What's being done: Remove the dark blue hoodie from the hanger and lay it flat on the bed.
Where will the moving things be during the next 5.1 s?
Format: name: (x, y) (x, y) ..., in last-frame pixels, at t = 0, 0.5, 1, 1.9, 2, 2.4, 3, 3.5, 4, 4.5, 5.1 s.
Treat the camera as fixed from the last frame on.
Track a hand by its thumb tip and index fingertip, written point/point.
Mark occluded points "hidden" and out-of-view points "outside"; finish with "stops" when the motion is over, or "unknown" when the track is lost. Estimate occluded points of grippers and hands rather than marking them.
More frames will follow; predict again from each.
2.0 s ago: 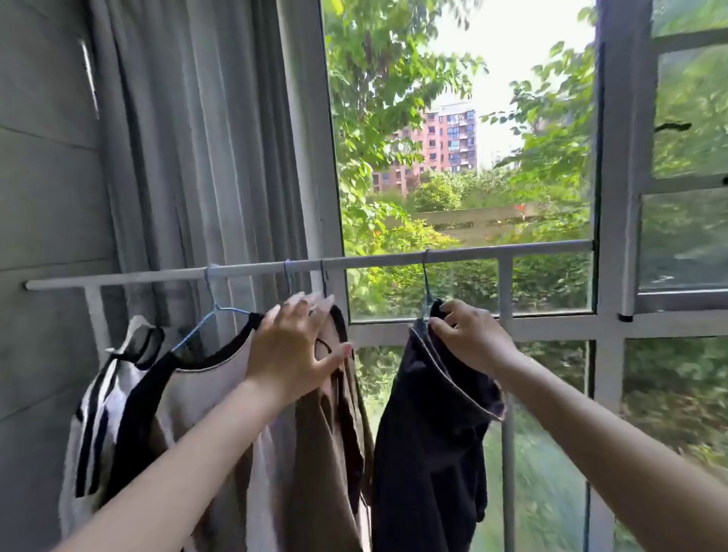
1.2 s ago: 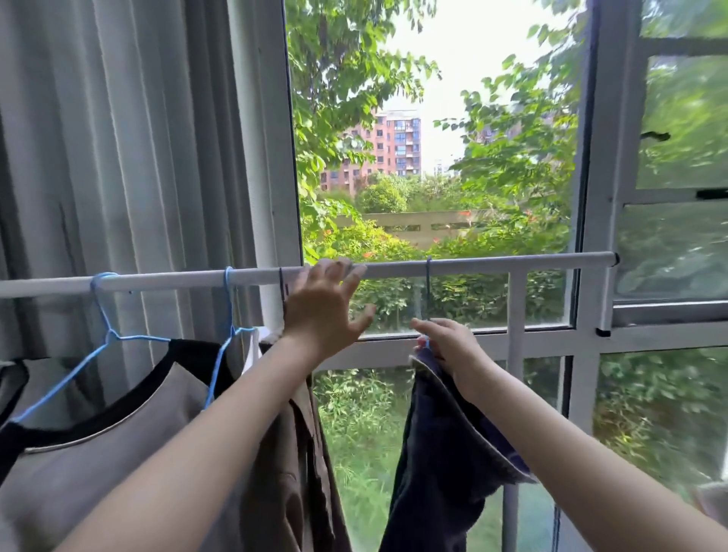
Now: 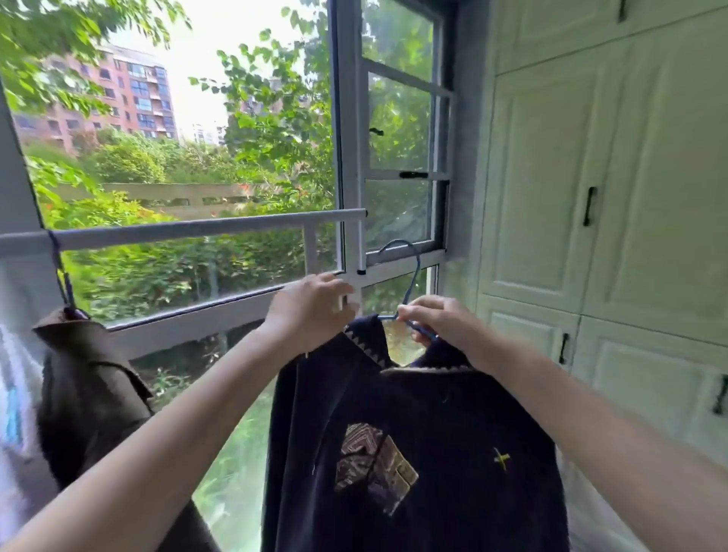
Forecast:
dark blue hoodie: (409, 467) outside hidden hidden hidden hidden hidden hidden hidden hidden hidden
blue wire hanger: (403, 319) outside hidden hidden hidden hidden hidden hidden hidden hidden hidden
left hand: (359, 297)/(358, 282) outside unknown
right hand: (393, 310)/(395, 324) outside unknown

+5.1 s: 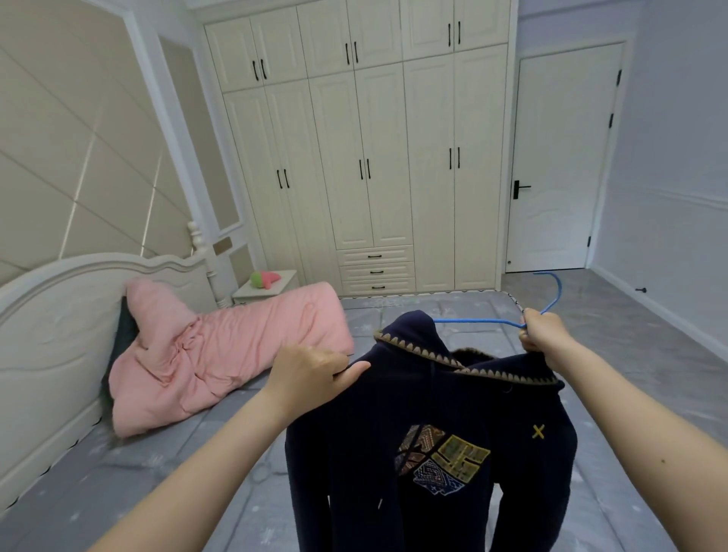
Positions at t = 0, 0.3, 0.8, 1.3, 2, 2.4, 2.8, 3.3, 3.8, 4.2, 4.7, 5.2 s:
dark blue hoodie: (430, 450) (442, 458) (447, 458) (414, 452) (412, 469) (410, 498) (414, 499) (446, 518) (462, 522) (424, 525) (346, 477) (340, 463)
blue wire hanger: (506, 323) (487, 320) (478, 319) (482, 332) (480, 349) (457, 299) (505, 319) (599, 534) (580, 526) (486, 422) (394, 374) (405, 394)
left hand: (364, 357)/(322, 379) (362, 356)/(345, 328) (367, 350)/(358, 350) (375, 358)/(372, 339) (371, 373)/(372, 358) (374, 388)/(368, 379) (392, 391)/(385, 382) (428, 392)/(423, 389) (438, 403)/(435, 403) (382, 412)/(381, 415) (322, 400)/(326, 402) (324, 386)/(328, 392)
right hand: (530, 321)/(527, 324) (509, 306)/(503, 314) (492, 296)/(489, 312) (496, 322)/(495, 330) (504, 347)/(502, 352) (501, 310)/(507, 320) (591, 298)/(574, 315) (603, 470)/(606, 478) (601, 471)/(595, 475) (492, 388)/(488, 386) (379, 336)/(382, 336) (389, 388)/(392, 382)

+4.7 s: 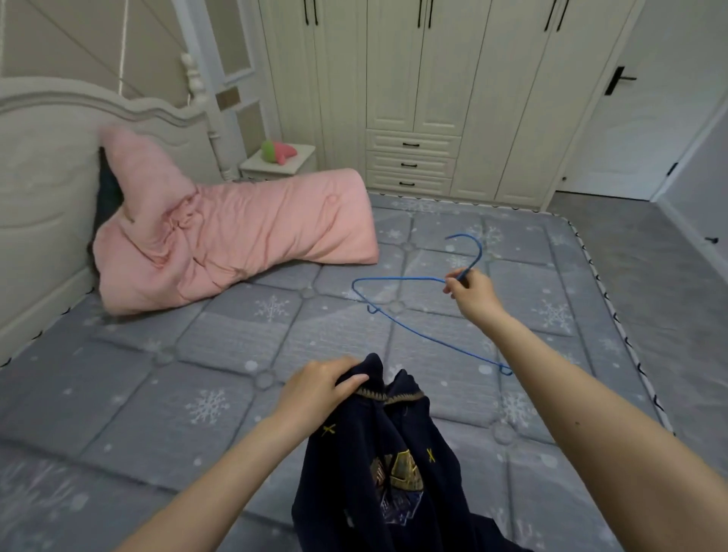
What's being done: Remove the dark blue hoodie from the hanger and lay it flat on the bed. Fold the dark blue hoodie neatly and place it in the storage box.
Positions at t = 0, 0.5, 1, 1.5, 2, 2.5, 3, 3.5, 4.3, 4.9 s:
dark blue hoodie: (384, 478) (387, 468) (389, 467) (407, 448) (472, 435) outside outside (470, 540) (436, 522) (436, 522)
blue wire hanger: (435, 310) (431, 329) stops
left hand: (365, 375)/(364, 365) (366, 348)/(366, 346) (396, 378)/(391, 364) (369, 376)/(377, 352) (501, 427)/(555, 398) unknown
right hand: (449, 277)/(448, 275) (442, 344)/(445, 333) (446, 411)/(439, 362) (554, 360)/(551, 343) outside unknown

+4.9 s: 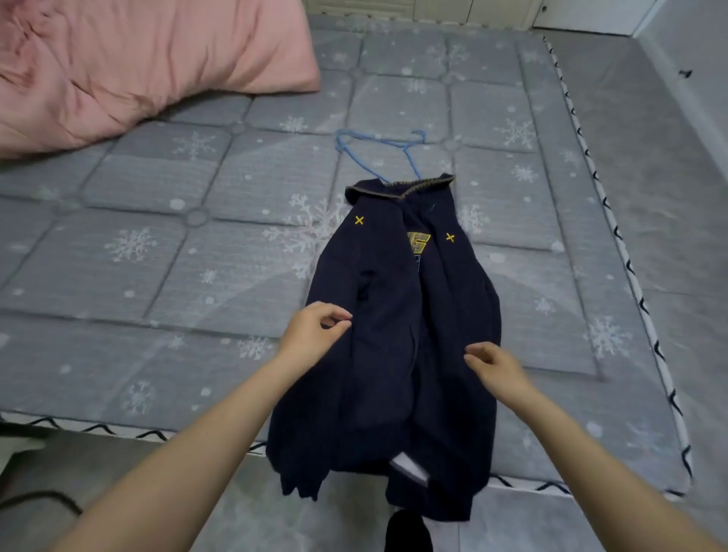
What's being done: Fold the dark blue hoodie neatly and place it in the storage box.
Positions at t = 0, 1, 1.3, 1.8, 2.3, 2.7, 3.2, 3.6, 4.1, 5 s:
dark blue hoodie: (392, 336) (392, 332) (395, 333) (389, 329) (386, 341) (391, 340) (385, 340) (386, 354) (382, 361) (370, 347)
left hand: (349, 324)/(353, 320) (353, 494)/(346, 451) (325, 436)/(332, 423) (202, 438)/(206, 433) (225, 488)/(235, 453) (268, 479)/(268, 443) (247, 474)/(250, 468) (224, 523)/(236, 515) (306, 463)/(313, 446) (467, 358)/(463, 318)
right hand: (465, 357)/(465, 351) (445, 490)/(471, 474) (456, 484)/(467, 477) (564, 471)/(559, 458) (494, 516)/(507, 503) (430, 500)/(433, 450) (462, 484)/(462, 470) (505, 551)/(504, 542) (498, 488)/(491, 489) (496, 375)/(499, 369)

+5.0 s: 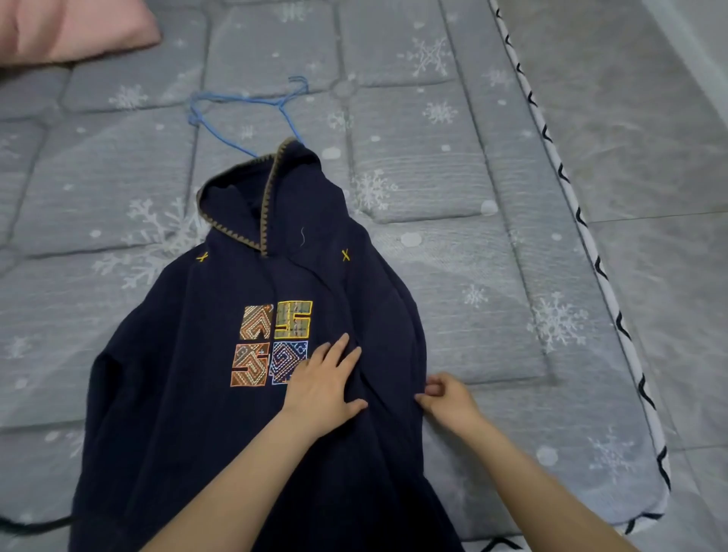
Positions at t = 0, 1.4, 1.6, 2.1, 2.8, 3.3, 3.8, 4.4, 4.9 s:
dark blue hoodie: (262, 387) (283, 359) (282, 365) (301, 353) (305, 345) (313, 352) (289, 376) (289, 376) (290, 383)
left hand: (369, 396)/(361, 337) (432, 412)/(435, 354) (432, 410)/(434, 356) (483, 365)/(479, 321) (467, 399)/(478, 358) (521, 389)/(513, 343) (386, 321)/(370, 285) (93, 400)/(75, 375) (116, 441)/(115, 445)
right hand: (418, 399)/(422, 388) (542, 398)/(591, 398) (548, 399)/(570, 398) (666, 407)/(656, 411) (623, 438)/(641, 420) (693, 406)/(692, 398) (503, 335)/(504, 315) (274, 334)/(276, 315) (154, 349)/(157, 326)

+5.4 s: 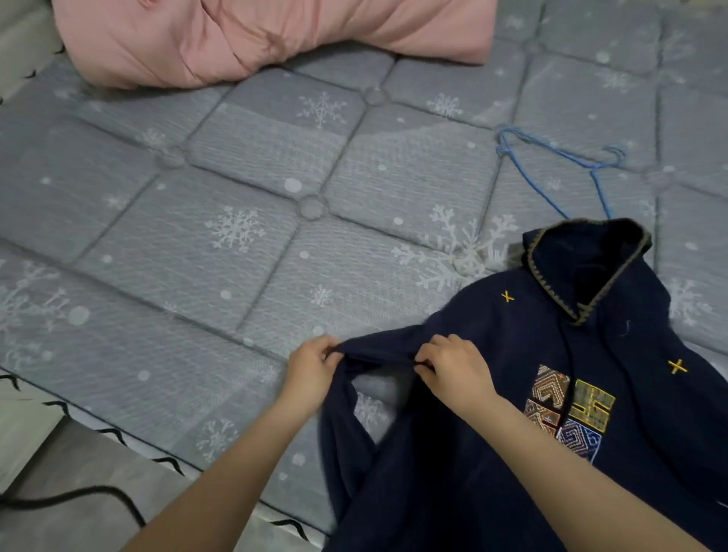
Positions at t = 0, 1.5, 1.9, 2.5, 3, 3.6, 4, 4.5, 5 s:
dark blue hoodie: (535, 438) (540, 421) (529, 406) (535, 429) (535, 429) (535, 429) (578, 434) (589, 429) (643, 462)
left hand: (338, 354)/(347, 354) (335, 321)/(322, 322) (223, 291)/(228, 279) (334, 340)/(330, 309) (440, 344)/(432, 311) (693, 480)/(674, 431) outside outside outside
right hand: (421, 389)/(421, 377) (413, 365)/(409, 328) (416, 361)/(409, 331) (407, 370)/(400, 335) (555, 396)/(556, 372) outside outside outside outside

